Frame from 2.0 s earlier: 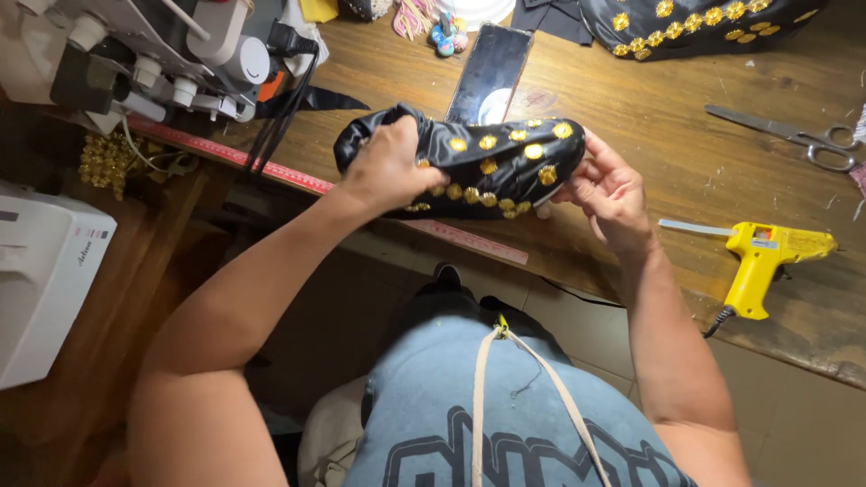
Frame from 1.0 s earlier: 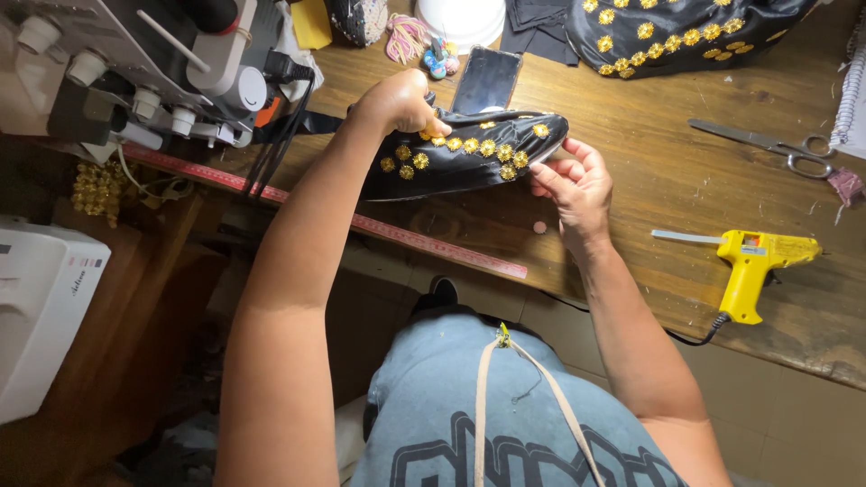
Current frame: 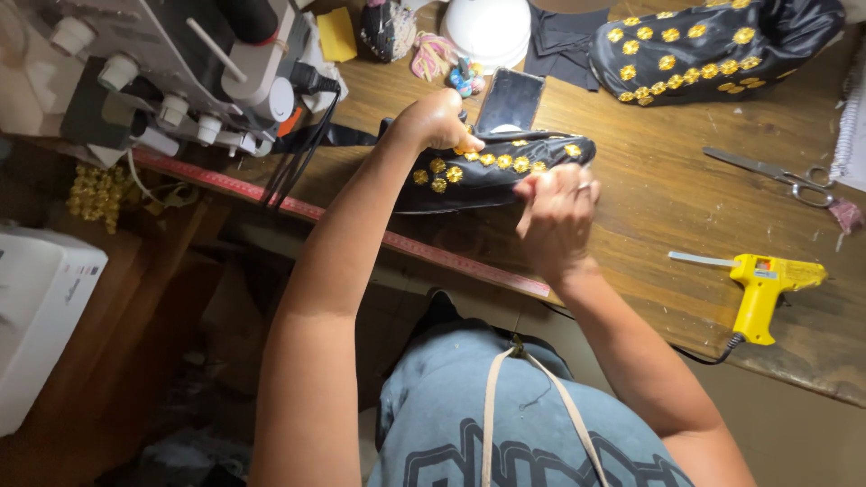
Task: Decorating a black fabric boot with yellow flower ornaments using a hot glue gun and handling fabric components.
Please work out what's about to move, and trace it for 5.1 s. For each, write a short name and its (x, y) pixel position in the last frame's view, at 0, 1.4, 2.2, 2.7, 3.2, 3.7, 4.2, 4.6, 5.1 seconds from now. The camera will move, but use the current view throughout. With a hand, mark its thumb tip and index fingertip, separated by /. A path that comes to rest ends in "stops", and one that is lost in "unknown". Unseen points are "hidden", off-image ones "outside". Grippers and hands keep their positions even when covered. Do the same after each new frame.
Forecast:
black satin boot with yellow flower ornaments: (487, 170) (493, 207) (479, 209) stops
left hand: (485, 149)/(454, 108) (491, 215)/(464, 171) (567, 279)/(566, 184) (562, 264)/(564, 187) (559, 263)/(562, 188) (561, 263)/(563, 187) (605, 278)/(606, 208) (593, 282)/(603, 273) (458, 210)/(415, 224)
right hand: (530, 179)/(537, 191) (566, 230)/(600, 179) (576, 234)/(591, 198) (594, 201)/(592, 207) (592, 224)/(588, 222) (597, 225)/(598, 225) (594, 275)/(604, 258) (647, 332)/(618, 287) (598, 167)/(602, 144)

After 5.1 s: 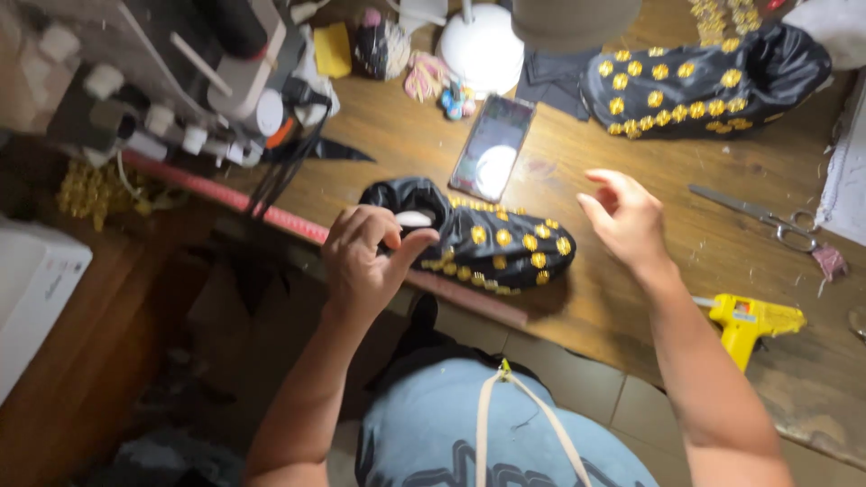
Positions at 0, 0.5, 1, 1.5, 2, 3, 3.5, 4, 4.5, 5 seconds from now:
black satin boot with yellow flower ornaments: (467, 241) (467, 241) (467, 241) (467, 241) (467, 241) (467, 241) (478, 220) (478, 181) stops
black satin boot with yellow flower ornaments: (704, 87) (696, 70) (728, 89) (722, 147) stops
black fabric piece: (555, 81) outside (607, 95) (723, 270) (637, 373) (580, 326) (564, 305) (568, 267) (575, 272) (575, 273)
left hand: (431, 239)/(389, 250) (417, 238)/(404, 200) (398, 206)/(387, 195) (683, 314)/(660, 209) (565, 364)/(562, 350) (507, 318)/(498, 308) (479, 230)/(437, 204) (479, 152)/(444, 130) (562, 286)/(563, 224) (525, 257)/(521, 257)
right hand: (584, 199)/(589, 177) (586, 79)/(599, 79) (673, 5)/(658, 36) (709, 278)/(702, 265) (614, 331)/(612, 323) (581, 266)/(586, 259) (581, 247)/(588, 242) (596, 215)/(603, 213) (557, 268)/(566, 257) (612, 218)/(611, 221)

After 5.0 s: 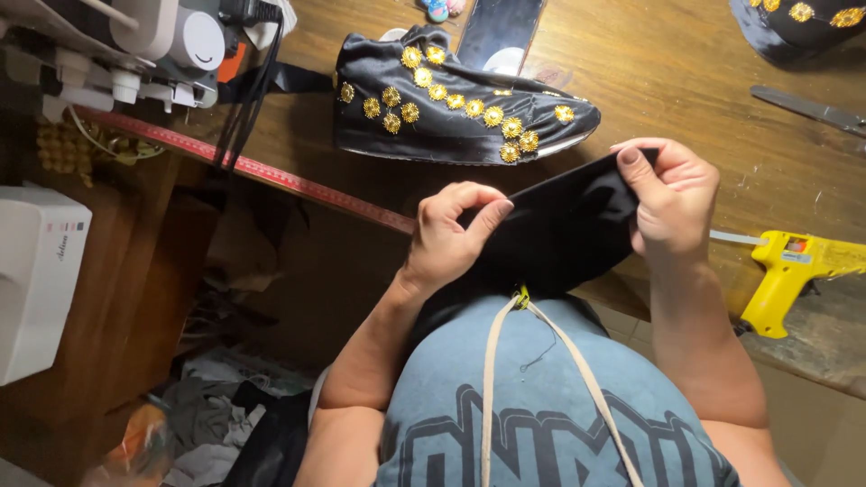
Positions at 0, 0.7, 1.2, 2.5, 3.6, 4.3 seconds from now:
black fabric piece: (562, 230) (578, 212) (569, 206) (492, 202) (501, 204) (735, 119)
left hand: (507, 206)/(503, 206) (499, 183)/(499, 184) (477, 176)/(480, 186) (392, 180)/(399, 194) (410, 201)/(418, 209) (532, 180)/(522, 143)
right hand: (622, 147)/(622, 150) (675, 113)/(673, 120) (656, 128)/(666, 134) (592, 134)/(592, 138) (605, 140)/(605, 140) (786, 116)/(804, 111)

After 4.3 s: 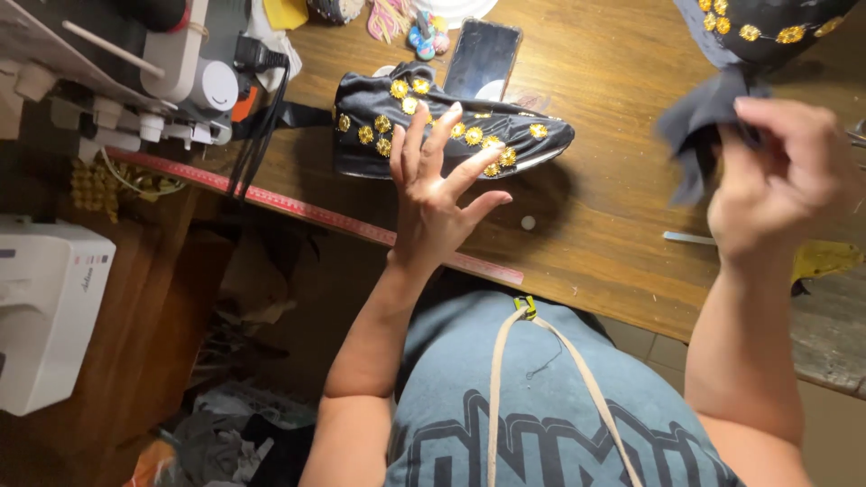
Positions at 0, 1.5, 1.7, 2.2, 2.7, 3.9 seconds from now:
black satin boot with yellow flower ornaments: (444, 131) (444, 128) (443, 129) (437, 127) (437, 126) (425, 121)
black fabric piece: (706, 129) (655, 74) stops
left hand: (511, 188)/(499, 154) (496, 183)/(476, 128) (492, 184)/(478, 136) (487, 182)/(465, 151) (467, 127)/(469, 139) (396, 147)/(371, 119)
right hand: (732, 116)/(744, 110) (509, 176)/(511, 156) (508, 175)/(506, 162) (504, 170)/(498, 150) (513, 163)/(497, 152) (437, 192)/(444, 192)

